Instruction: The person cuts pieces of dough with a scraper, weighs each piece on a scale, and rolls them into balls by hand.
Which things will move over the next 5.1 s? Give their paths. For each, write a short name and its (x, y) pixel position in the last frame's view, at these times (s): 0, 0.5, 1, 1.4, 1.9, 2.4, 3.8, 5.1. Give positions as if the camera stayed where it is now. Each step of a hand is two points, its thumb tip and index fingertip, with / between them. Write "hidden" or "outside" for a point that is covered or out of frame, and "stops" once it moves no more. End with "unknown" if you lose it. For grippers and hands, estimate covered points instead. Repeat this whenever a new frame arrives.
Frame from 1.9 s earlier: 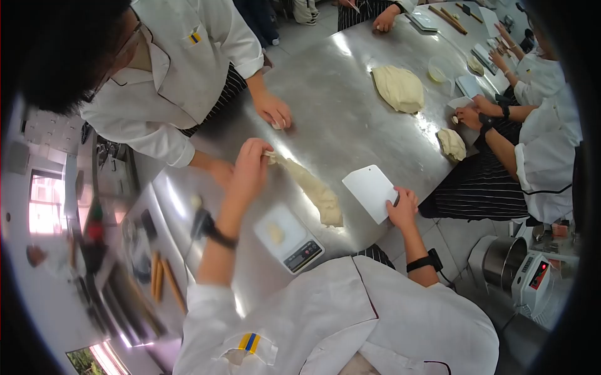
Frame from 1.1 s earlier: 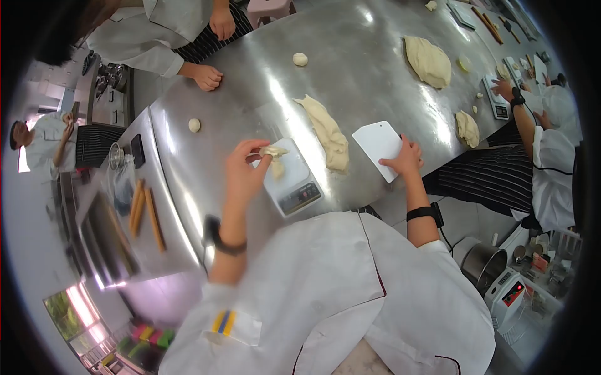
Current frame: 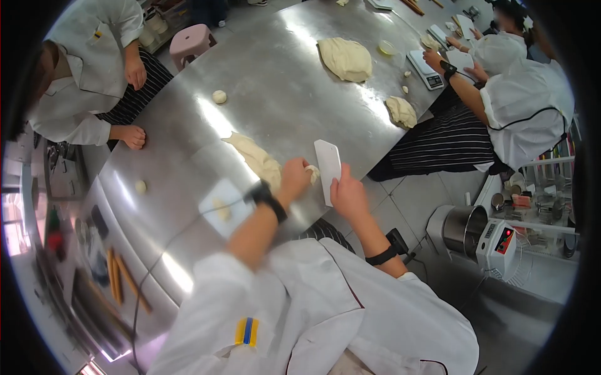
white plastic dough scraper: (328, 169) (308, 144) (354, 154) (365, 169) (375, 170) (351, 162) (312, 181) (336, 157)
left hand: (311, 170)/(306, 168) (305, 175)/(302, 172) (301, 172)/(306, 160) (307, 172)/(306, 167) (311, 156)/(309, 154) (211, 215)/(211, 208) (212, 253)/(212, 246) (300, 204)/(296, 203)
right hand: (335, 181)/(342, 167) (314, 158)/(320, 147) (363, 162)/(371, 155) (372, 178)/(381, 169) (383, 182)/(390, 174) (359, 172)/(366, 165) (322, 191)/(321, 181) (350, 162)/(348, 152)

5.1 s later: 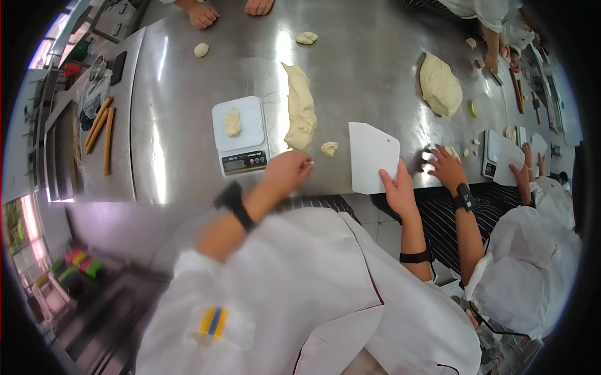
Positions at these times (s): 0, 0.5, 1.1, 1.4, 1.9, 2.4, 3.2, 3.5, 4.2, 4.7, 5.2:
white plastic dough scraper: (373, 157) (380, 156) (362, 152) (362, 153) (361, 154) (358, 155) (365, 153) (365, 153) (363, 156) (375, 180) (301, 144)
small lump of dough: (233, 122) (233, 122) (233, 122) (235, 124) (216, 114) (220, 119) (314, 19) hidden hidden hidden hidden
small ragged dough piece: (330, 148) (330, 148) (330, 148) (330, 148) (330, 148) (330, 148) (326, 147) (303, 139) (240, 120) stops
left hand: (310, 171)/(307, 167) (228, 137)/(230, 128) (222, 143)/(220, 126) (230, 135)/(234, 111) (202, 103)/(214, 99) (220, 108)/(225, 102) (236, 149)/(243, 153) (214, 159)/(221, 158) (235, 159)/(240, 159) (237, 156)/(242, 154) (214, 160)/(219, 158)
right hand: (384, 170)/(388, 160) (386, 165)/(394, 160) (368, 176)/(381, 168) (363, 187)/(376, 181) (361, 193)/(373, 187) (360, 190)/(369, 184) (328, 159)/(332, 145) (302, 132)/(300, 119) (347, 170)/(388, 164) (368, 197)/(383, 190) (326, 155)/(329, 148)

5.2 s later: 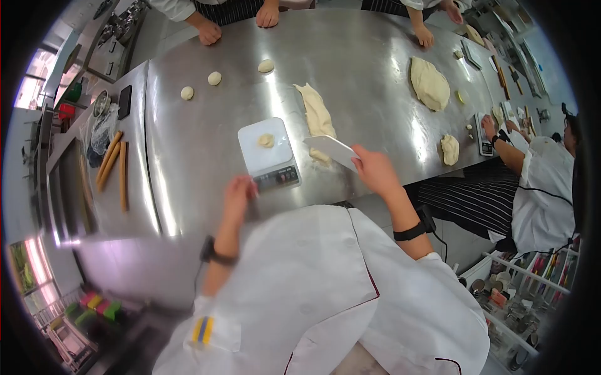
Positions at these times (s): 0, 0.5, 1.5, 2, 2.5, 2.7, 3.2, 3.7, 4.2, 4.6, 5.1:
white plastic dough scraper: (333, 151) (312, 149) (335, 164) (342, 166) (338, 167) (332, 160) (325, 148) (337, 170) (401, 150) (389, 167) (381, 164)
thin sliver of dough: (319, 156) (319, 156) (319, 156) (322, 165) (321, 165) (321, 165) (319, 164) (311, 149) (301, 130) (254, 137) hidden
left hand: (246, 181)/(251, 178) (244, 195)/(248, 191) (279, 176)/(283, 175) (305, 167)/(310, 159) (307, 167)/(308, 167) (307, 168)/(309, 167) (305, 172)/(310, 167) (308, 173)/(310, 172) (300, 133)/(293, 128) (254, 146)/(251, 134) (243, 150)/(242, 134)
right hand: (355, 159)/(356, 152) (341, 166)/(338, 159) (352, 174)/(356, 167) (360, 188)/(364, 183) (357, 184)/(362, 179) (351, 175)/(354, 170) (342, 158)/(346, 150) (350, 183)/(346, 169) (399, 162)/(395, 148) (391, 183)/(387, 174) (386, 180)/(385, 173)

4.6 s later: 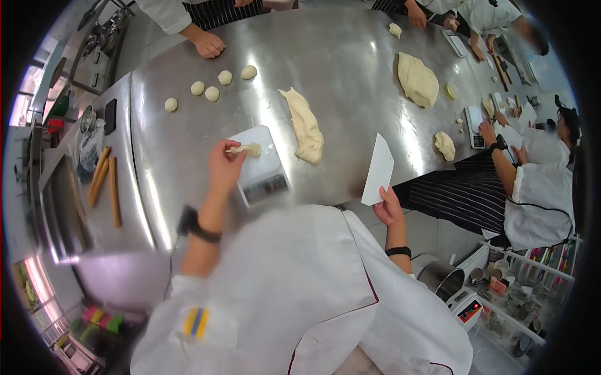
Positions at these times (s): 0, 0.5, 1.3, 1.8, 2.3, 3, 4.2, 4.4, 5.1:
white plastic dough scraper: (378, 170) (370, 167) (371, 159) (319, 161) (299, 151) (318, 166) (380, 162) (377, 156) (357, 166)
left hand: (239, 158)/(236, 146) (229, 164)/(227, 147) (252, 161)/(249, 145) (257, 161)/(258, 148) (231, 184)/(227, 173) (237, 178)/(233, 167) (249, 152)/(247, 145) (244, 167)/(248, 147) (236, 169)/(227, 155)
right hand: (380, 186)/(377, 176) (376, 182)/(374, 175) (377, 173)/(377, 169) (332, 175)/(337, 167) (309, 170)/(313, 164) (329, 174)/(331, 165) (386, 179)/(386, 177) (383, 173)/(383, 171) (379, 180)/(385, 175)

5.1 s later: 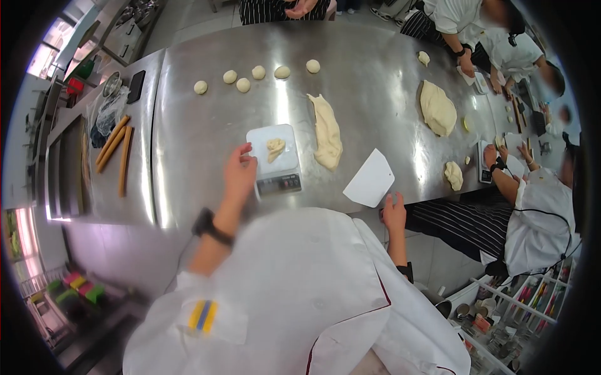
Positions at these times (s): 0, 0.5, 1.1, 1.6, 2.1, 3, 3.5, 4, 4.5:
white plastic dough scraper: (370, 180) (370, 179) (374, 182) (375, 182) (371, 181) (395, 206) (404, 184) (396, 171) (411, 179)
long strip of dough: (327, 132) (327, 132) (327, 132) (327, 132) (327, 132) (339, 122) (371, 53) (328, 131) (339, 122)
small ragged dough piece: (275, 148) (266, 138) (322, 107) (413, 67) (413, 67) hidden hidden hidden hidden
left hand: (256, 160)/(249, 145) (262, 139)/(262, 128) (243, 155)/(243, 167) (325, 58)/(339, 57) (305, 160)/(309, 160) (338, 114)/(337, 114) (374, 61)/(360, 32) (326, 153)/(304, 136) (338, 106)/(339, 103)
right hand: (388, 196)/(395, 194) (383, 202)/(387, 196) (381, 204)/(381, 197) (378, 212)/(378, 207) (378, 193)/(398, 203) (398, 216)/(401, 211) (409, 194)/(411, 187) (404, 179)/(404, 173) (418, 188)/(418, 185)

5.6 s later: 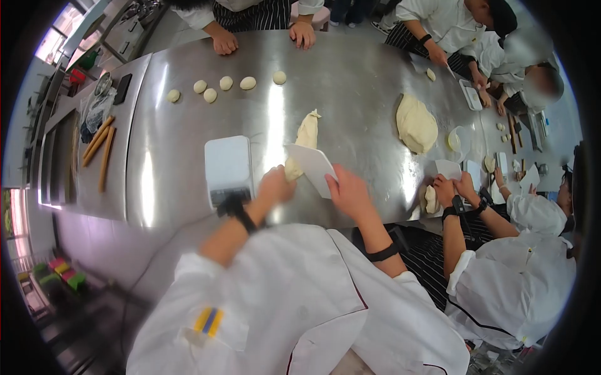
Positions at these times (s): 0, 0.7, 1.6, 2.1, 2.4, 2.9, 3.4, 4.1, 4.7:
white plastic dough scraper: (314, 168) (274, 163) (299, 197) (324, 212) (326, 213) (316, 212) (302, 205) hidden hidden
long strip of dough: (306, 134) (300, 146) stops
wedge of dough: (293, 170) (282, 178) (226, 161) (219, 150) (218, 150) (228, 151) (278, 195) (266, 191) (254, 186)
left hand: (293, 181)/(282, 171) (289, 187)/(279, 189) (228, 170)/(220, 163) (212, 156)/(211, 149) (211, 157)/(209, 143) (228, 156)/(226, 144) (277, 205)/(275, 191) (275, 199)/(271, 189) (254, 196)/(245, 184)
right hand: (330, 176)/(333, 170) (291, 177)/(291, 171) (306, 204)/(314, 197) (328, 221)/(336, 219) (329, 222)/(338, 219) (320, 223)/(330, 220) (308, 218)/(318, 214) (280, 207)/(283, 198) (278, 180)/(283, 173)

